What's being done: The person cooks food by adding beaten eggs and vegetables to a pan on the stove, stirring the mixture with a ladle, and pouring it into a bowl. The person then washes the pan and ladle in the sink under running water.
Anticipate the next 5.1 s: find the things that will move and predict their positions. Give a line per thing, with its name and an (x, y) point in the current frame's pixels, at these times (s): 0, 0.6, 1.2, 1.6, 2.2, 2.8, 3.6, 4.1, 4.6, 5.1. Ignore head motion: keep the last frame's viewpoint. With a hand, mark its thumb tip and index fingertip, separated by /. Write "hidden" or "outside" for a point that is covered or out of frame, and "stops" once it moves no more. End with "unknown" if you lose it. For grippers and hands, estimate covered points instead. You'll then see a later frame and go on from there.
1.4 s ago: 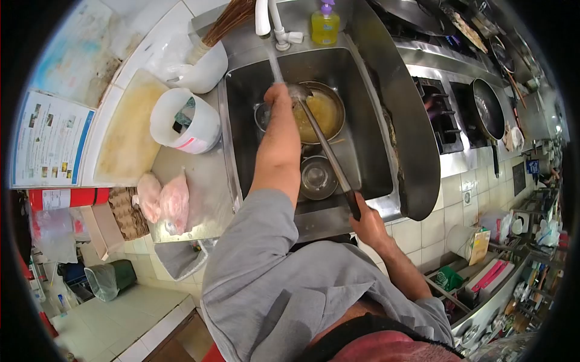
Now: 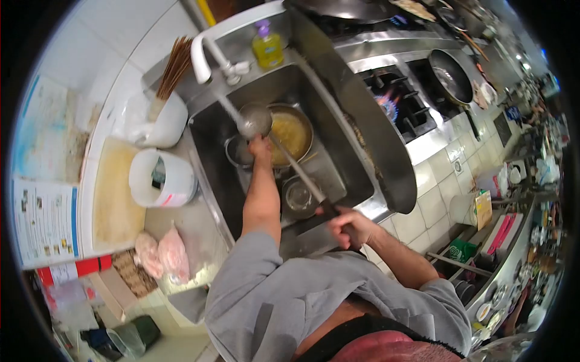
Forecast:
long-handled metal ladle: (297, 168) (299, 170) (296, 166) (298, 169) (303, 180) (292, 177) (268, 237) (266, 213) (300, 168) (288, 165)
left hand: (259, 130)/(259, 131) (249, 119)/(241, 119) (249, 119)/(243, 119) (252, 125)/(246, 125) (247, 134)/(248, 139) (246, 138)/(252, 143) (238, 217)/(244, 217) (239, 207)/(242, 203) (264, 117)/(250, 110) (242, 126)/(241, 129)
right hand: (334, 220)/(321, 213) (332, 229)/(328, 216) (330, 229)/(325, 215) (324, 222)/(319, 211) (329, 236)/(325, 223) (308, 231)/(307, 221) (297, 267)/(299, 256) (299, 241)/(291, 220) (347, 220)/(339, 199) (315, 222)/(309, 194)

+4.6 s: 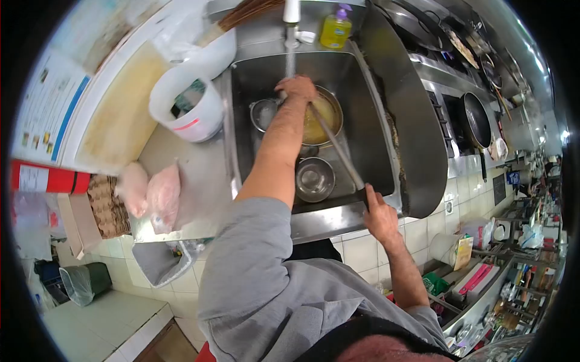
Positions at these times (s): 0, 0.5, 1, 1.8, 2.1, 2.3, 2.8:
long-handled metal ladle: (337, 145) (321, 140) (342, 137) (321, 140) (355, 150) (372, 174) (420, 141)
white faucet handle: (306, 37) (306, 37) (306, 37) (306, 37) (306, 37) (306, 37) (292, 43)
left hand: (313, 87)/(301, 76) (280, 91)/(277, 94) (305, 78)/(304, 66) (278, 93)/(283, 100) (309, 60)/(310, 62) (304, 39)/(303, 44) (301, 31)/(296, 35)
right hand: (370, 208)/(370, 184) (345, 197)/(342, 170) (379, 216)/(381, 185) (354, 201)/(358, 171) (374, 200)/(362, 188) (391, 239)/(375, 222) (439, 259)/(423, 216)

